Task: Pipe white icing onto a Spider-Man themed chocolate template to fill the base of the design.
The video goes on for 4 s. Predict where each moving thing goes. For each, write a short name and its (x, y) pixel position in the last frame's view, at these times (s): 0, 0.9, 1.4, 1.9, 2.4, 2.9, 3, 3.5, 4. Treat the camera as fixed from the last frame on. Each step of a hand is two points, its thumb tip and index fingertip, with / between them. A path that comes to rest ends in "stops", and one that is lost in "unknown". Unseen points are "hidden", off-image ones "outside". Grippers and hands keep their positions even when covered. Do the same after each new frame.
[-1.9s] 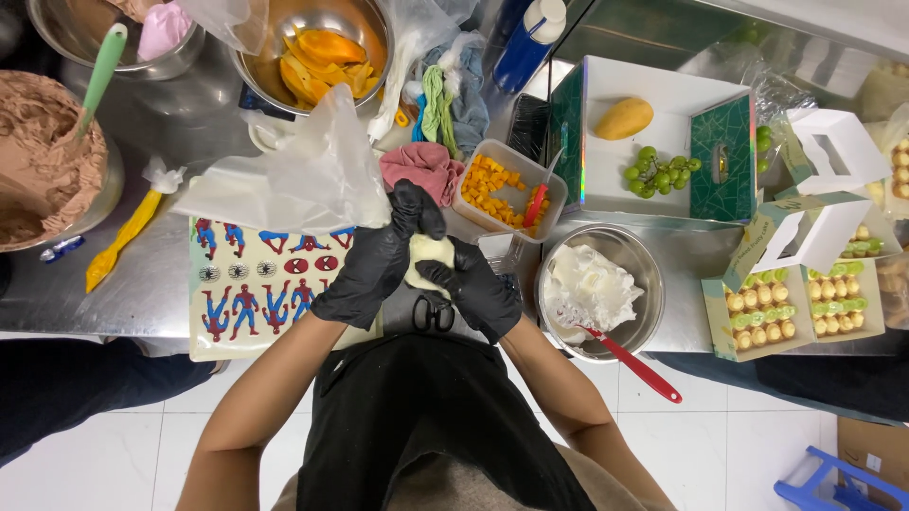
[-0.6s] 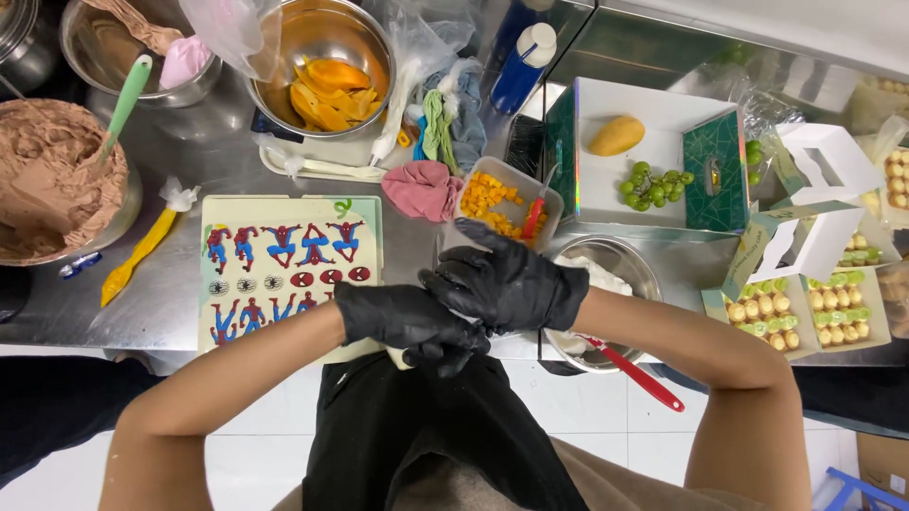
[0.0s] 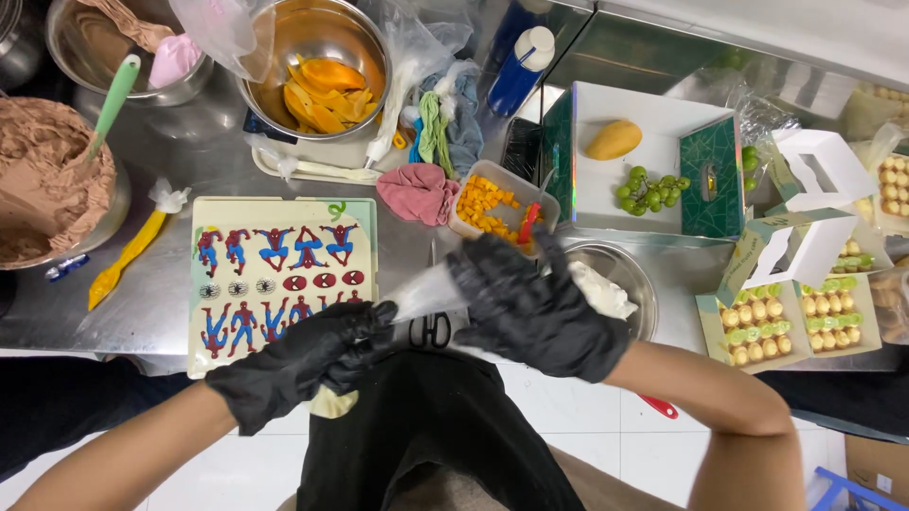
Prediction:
piping bag of white icing: (338, 392) (414, 227) (506, 290) (466, 216) (453, 234) (490, 266) (515, 316) (431, 214) (459, 242)
left hand: (386, 316)/(371, 349) (405, 225)/(412, 213) (432, 281)/(445, 252) (440, 236)/(437, 203) (443, 241)/(445, 217) (453, 254)/(470, 235) (448, 284)/(468, 258) (438, 223)/(428, 177) (455, 254)/(458, 230)
right hand: (458, 329)/(457, 258) (464, 251)/(417, 272) (470, 275)/(456, 252) (497, 231)/(501, 208) (457, 263)/(466, 221) (458, 273)/(443, 258) (459, 261)/(447, 246) (445, 249)/(445, 193) (464, 261)/(491, 226)

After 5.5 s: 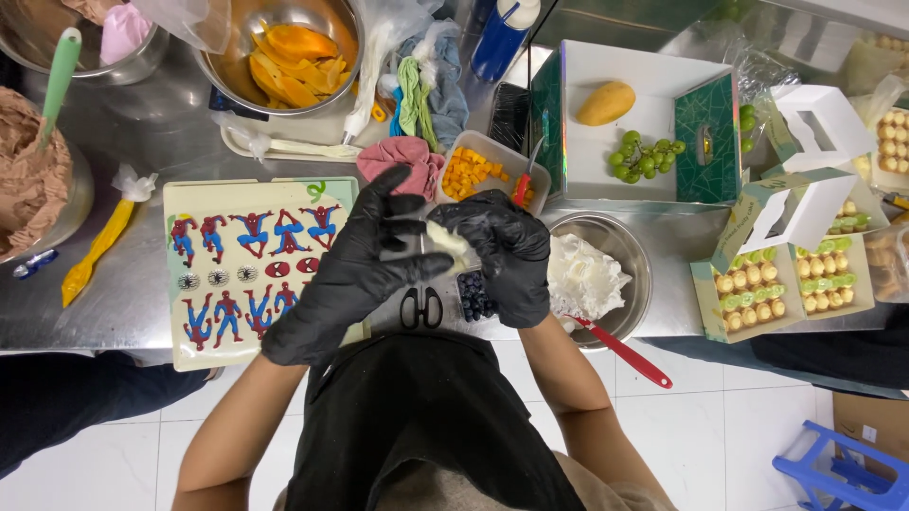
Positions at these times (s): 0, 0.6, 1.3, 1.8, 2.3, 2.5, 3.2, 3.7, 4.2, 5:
piping bag of white icing: (452, 246) (416, 311) (407, 410) (353, 196) (394, 253) (384, 255) (338, 323) (270, 247) (265, 245) (288, 273)
black-handled scissors: (420, 292) (420, 292) (420, 292) (420, 292) (420, 292) (420, 292) (420, 292) (370, 247) (113, 137) (258, 201)
left hand: (435, 253)/(419, 195) (446, 309)/(461, 291) (423, 436)/(437, 402) (389, 181)/(374, 170) (372, 205)/(389, 204) (391, 213)/(375, 216) (262, 266)/(295, 304) (217, 171)/(226, 219) (171, 167)/(200, 238) (222, 189)/(226, 251)
right hand: (456, 232)/(447, 225) (461, 252)/(452, 252) (542, 391)/(533, 404) (387, 271)/(363, 236) (419, 261)/(411, 274) (398, 291)/(398, 245) (428, 340)/(424, 350) (420, 303)/(430, 269) (387, 335)/(379, 319) (388, 318)/(425, 277)

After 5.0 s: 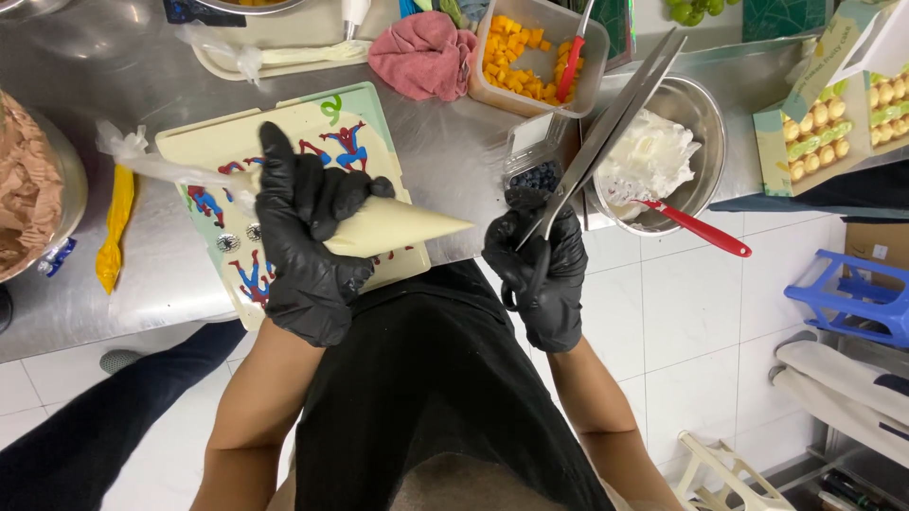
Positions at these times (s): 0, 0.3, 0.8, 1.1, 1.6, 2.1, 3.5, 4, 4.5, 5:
piping bag of white icing: (366, 224) (362, 226) (369, 233) (372, 231) (382, 227) (383, 219) (451, 185) (427, 205) (430, 218) (427, 213)
black-handled scissors: (557, 206) (505, 249) (512, 255) (514, 254) (511, 250) (515, 243) hidden (474, 181) stops
left hand: (264, 141)/(293, 215) (176, 172)/(264, 253) (191, 204)/(283, 272) (191, 190)/(282, 260) (213, 185)/(289, 253) (222, 173)/(299, 252) (198, 230)/(191, 211) (215, 256)/(190, 235) (215, 259)/(196, 242) (212, 257)/(195, 244)
right hand: (489, 253)/(519, 200) (493, 310)/(456, 247) (490, 309)/(458, 244) (491, 301)/(470, 238) (489, 301)/(472, 248) (495, 291)/(469, 232) (474, 153)/(447, 155) (481, 178)/(451, 213) (491, 210)/(441, 235) (487, 210)/(434, 229)

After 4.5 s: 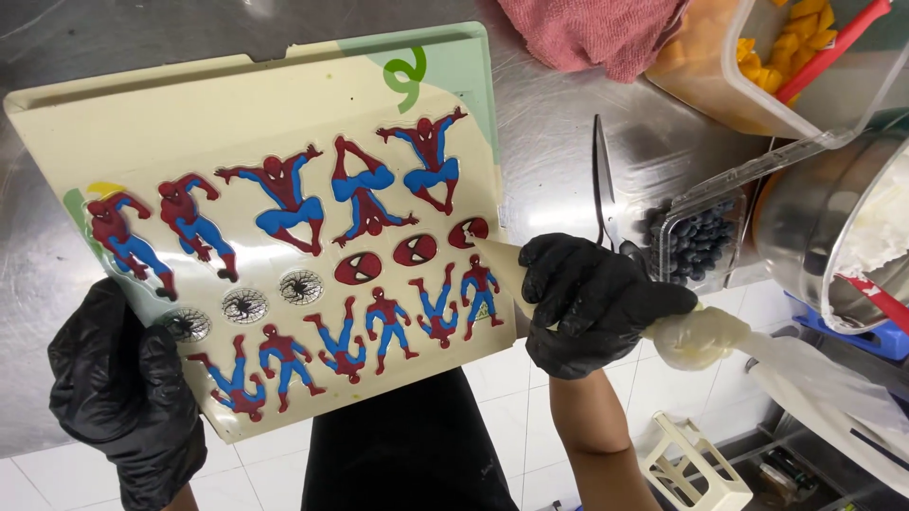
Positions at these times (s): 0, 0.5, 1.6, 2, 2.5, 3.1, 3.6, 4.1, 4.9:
piping bag of white icing: (561, 291) (560, 285) (633, 371) (679, 374) (572, 347) (655, 428) (628, 430) (586, 435) (524, 440)
black-handled scissors: (606, 213) (606, 213) (606, 213) (606, 213) (617, 226) (672, 316) (708, 346) (752, 300) (657, 406)
left hand: (156, 327)/(114, 296) (150, 326)/(114, 300) (624, 485)/(619, 445) outside (575, 317)/(574, 267) (640, 406)/(697, 366) (660, 433)/(673, 415) (611, 396)/(624, 365) (530, 433)/(574, 396)
right hand: (696, 308)/(586, 331) (695, 312)/(578, 323) (586, 310)/(594, 303) (556, 330)/(560, 304) (624, 293)/(649, 267) (702, 399)/(658, 312) (696, 416)/(720, 316) (730, 386)/(729, 285) outside/(690, 376)

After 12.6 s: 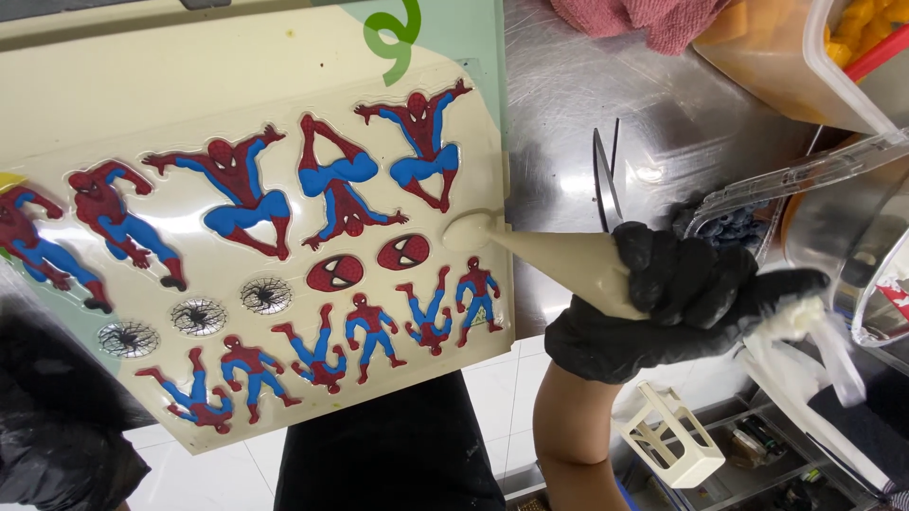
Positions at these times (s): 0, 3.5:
piping bag of white icing: (604, 270) (552, 364)
right hand: (802, 296)/(696, 330) (605, 300)/(561, 318)

